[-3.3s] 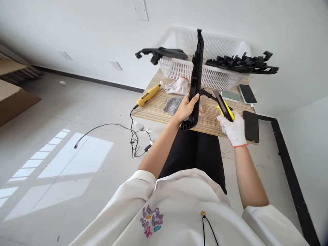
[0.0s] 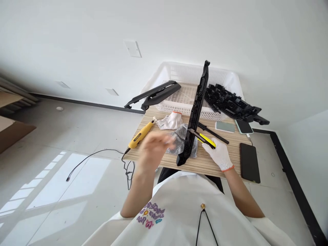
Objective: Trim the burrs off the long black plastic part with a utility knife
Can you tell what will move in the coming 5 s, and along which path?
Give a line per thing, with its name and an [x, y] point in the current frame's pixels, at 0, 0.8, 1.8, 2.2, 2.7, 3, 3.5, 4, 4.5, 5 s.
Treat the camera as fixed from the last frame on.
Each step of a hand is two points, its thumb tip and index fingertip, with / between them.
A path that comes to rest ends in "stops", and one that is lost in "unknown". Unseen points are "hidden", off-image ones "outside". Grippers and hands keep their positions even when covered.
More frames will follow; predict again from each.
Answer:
long black plastic part: [197, 109] [193, 102] [195, 103] [193, 102] [195, 103] [197, 99] [197, 102] [202, 102] [200, 101] [201, 98]
yellow and black utility knife: [204, 139] [210, 141] [208, 146] [206, 146] [207, 142] [208, 141] [212, 142] [211, 143] stops
right hand: [203, 144]/[207, 144] [207, 145]/[211, 146] [207, 150]/[211, 148] [206, 150]/[212, 149] [206, 147]/[213, 149] [206, 146]/[212, 147] [210, 147]/[215, 146] stops

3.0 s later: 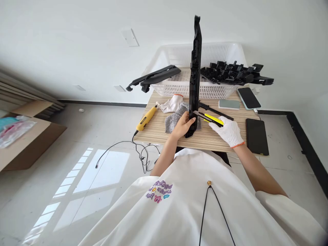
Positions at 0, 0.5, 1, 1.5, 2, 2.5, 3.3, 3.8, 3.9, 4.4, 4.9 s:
long black plastic part: [195, 75] [195, 78] [200, 78] [199, 78] [199, 74] [199, 79] [198, 80] [190, 79] [190, 82] [189, 76] [194, 73]
yellow and black utility knife: [211, 119] [215, 120] [214, 121] [213, 122] [212, 121] [210, 121] [210, 128] [212, 121] stops
left hand: [196, 117]/[194, 116] [195, 115]/[194, 116] [198, 125]/[194, 114] [198, 122]/[192, 111] [202, 126]/[192, 110] [202, 124]/[192, 111] [191, 123]/[190, 116] [188, 126]/[184, 121] [186, 124]/[184, 122] [187, 126]/[186, 118] [184, 120]/[190, 121]
right hand: [209, 124]/[216, 125] [213, 124]/[218, 124] [213, 127]/[219, 127] [211, 127]/[218, 127] [212, 126]/[217, 126] [209, 127]/[214, 125] [209, 131]/[213, 129] [211, 127]/[216, 127] stops

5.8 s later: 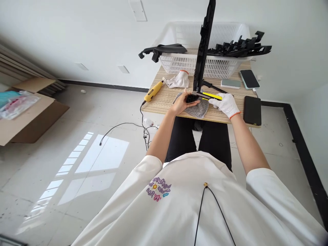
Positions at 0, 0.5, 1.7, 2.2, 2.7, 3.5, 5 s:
long black plastic part: [203, 49] [209, 46] [207, 41] [204, 40] [205, 40] [199, 48] [192, 57]
left hand: [188, 87]/[195, 94] [189, 89]/[194, 94] [196, 101]/[195, 95] [197, 94]/[193, 89] [190, 86]/[192, 93] [196, 98]/[193, 93] [194, 98]/[191, 91]

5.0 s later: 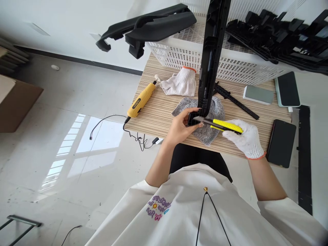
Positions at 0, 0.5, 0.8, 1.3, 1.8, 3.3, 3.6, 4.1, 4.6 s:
long black plastic part: [211, 53] [205, 51] [195, 53] [196, 67] [197, 70] stops
yellow and black utility knife: [220, 125] [221, 123] [225, 120] [218, 133] [220, 126] [223, 123] [221, 126] [220, 126] [218, 127]
left hand: [203, 125]/[200, 111] [202, 121]/[196, 117] [200, 120]/[191, 106] [196, 115]/[194, 112] [192, 113]/[194, 109] [190, 114]/[193, 111] stops
right hand: [220, 130]/[221, 124] [222, 128]/[224, 122] [226, 127]/[227, 121] [219, 138]/[219, 130] [219, 133]/[220, 125] [224, 128]/[223, 122] [221, 131]/[223, 124] [221, 131]/[222, 127] [221, 130]/[219, 133]

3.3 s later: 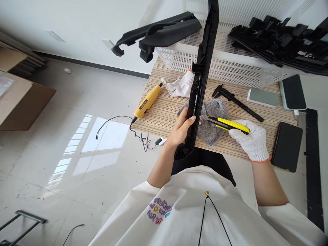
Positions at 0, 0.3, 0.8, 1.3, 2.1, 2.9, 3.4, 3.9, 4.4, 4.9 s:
yellow and black utility knife: [227, 124] [225, 128] [224, 128] [221, 129] [218, 124] [215, 125] [215, 125] [214, 126] [213, 125] [219, 126]
right hand: [228, 130]/[227, 124] [225, 133]/[227, 126] [224, 133]/[226, 128] [225, 132]/[223, 135] [214, 130]/[225, 129] [211, 131]/[223, 128] [211, 131]/[222, 128] [210, 132]/[220, 130] [210, 132]/[221, 133] [214, 133]/[221, 132]

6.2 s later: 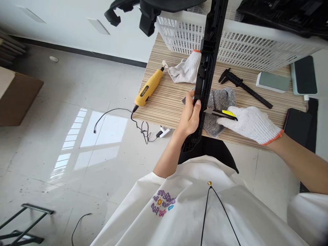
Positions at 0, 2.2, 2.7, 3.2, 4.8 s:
right hand: [219, 120]/[229, 116] [219, 122]/[230, 124] [221, 121]/[235, 122] [220, 122]/[231, 122] [220, 122]/[229, 124]

